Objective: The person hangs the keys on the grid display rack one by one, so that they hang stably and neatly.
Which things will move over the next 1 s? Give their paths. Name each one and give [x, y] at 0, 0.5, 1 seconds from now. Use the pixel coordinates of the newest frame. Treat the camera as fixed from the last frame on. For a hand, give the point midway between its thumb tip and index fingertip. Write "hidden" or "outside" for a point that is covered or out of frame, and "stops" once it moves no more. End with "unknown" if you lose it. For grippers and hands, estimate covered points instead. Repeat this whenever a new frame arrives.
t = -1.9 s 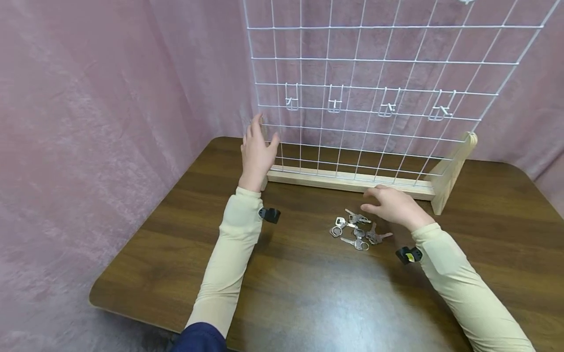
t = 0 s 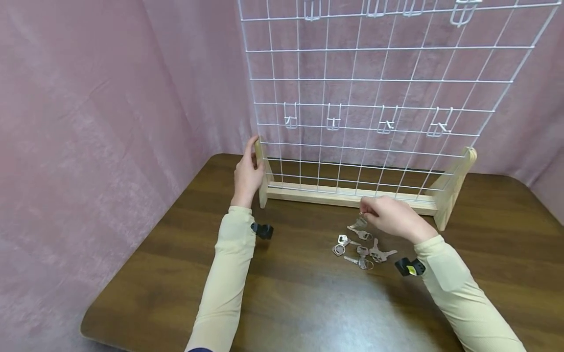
silver key with ring: [360, 222] [362, 205] [351, 163]
right hand: [361, 215] [360, 198] [349, 155]

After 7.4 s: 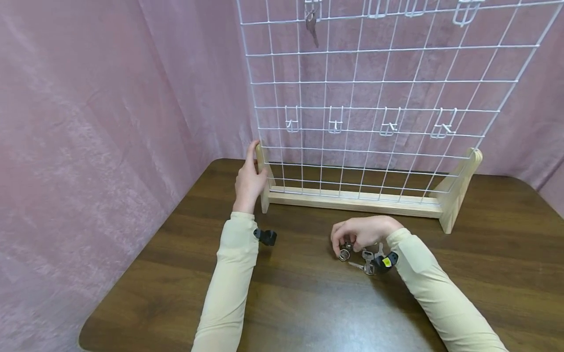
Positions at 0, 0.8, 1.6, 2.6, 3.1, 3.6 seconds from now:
silver key with ring: [345, 253] [343, 251] [350, 247] [349, 197] [365, 166] [379, 119]
right hand: [345, 250] [343, 254] [334, 240] [342, 188] [358, 150] [373, 103]

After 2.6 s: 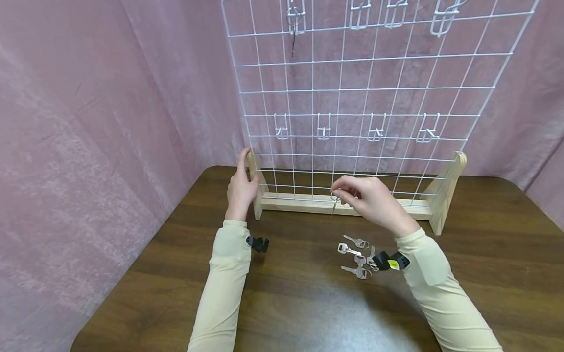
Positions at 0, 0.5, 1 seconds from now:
silver key with ring: [335, 201] [349, 172] [359, 127]
right hand: [331, 193] [345, 156] [356, 110]

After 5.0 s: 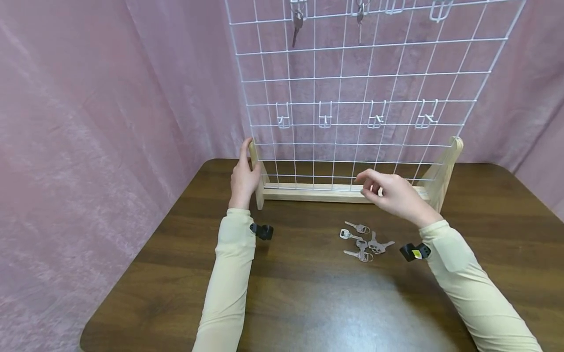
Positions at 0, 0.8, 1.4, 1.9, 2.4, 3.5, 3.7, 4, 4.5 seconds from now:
silver key with ring: [358, 227] [359, 227] [361, 224] [361, 223] [357, 219] [363, 211] [370, 209] [372, 202] [373, 176]
right hand: [357, 186] [365, 230] [366, 230] [365, 230] [364, 228] [364, 207] [364, 204] [366, 195] [372, 165]

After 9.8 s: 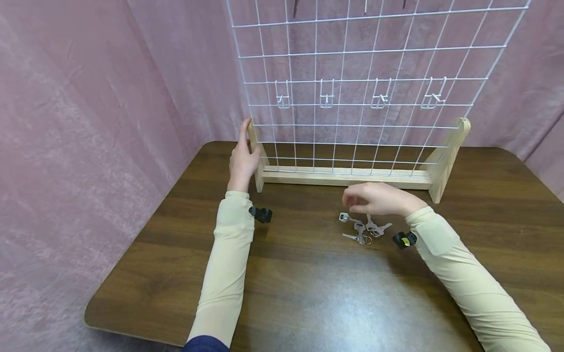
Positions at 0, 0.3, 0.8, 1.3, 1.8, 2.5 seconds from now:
shiny square-headed key: [348, 218] [346, 218] [348, 219] [357, 212] [357, 204] [396, 152]
right hand: [345, 209] [344, 218] [348, 219] [351, 205] [355, 194] [391, 138]

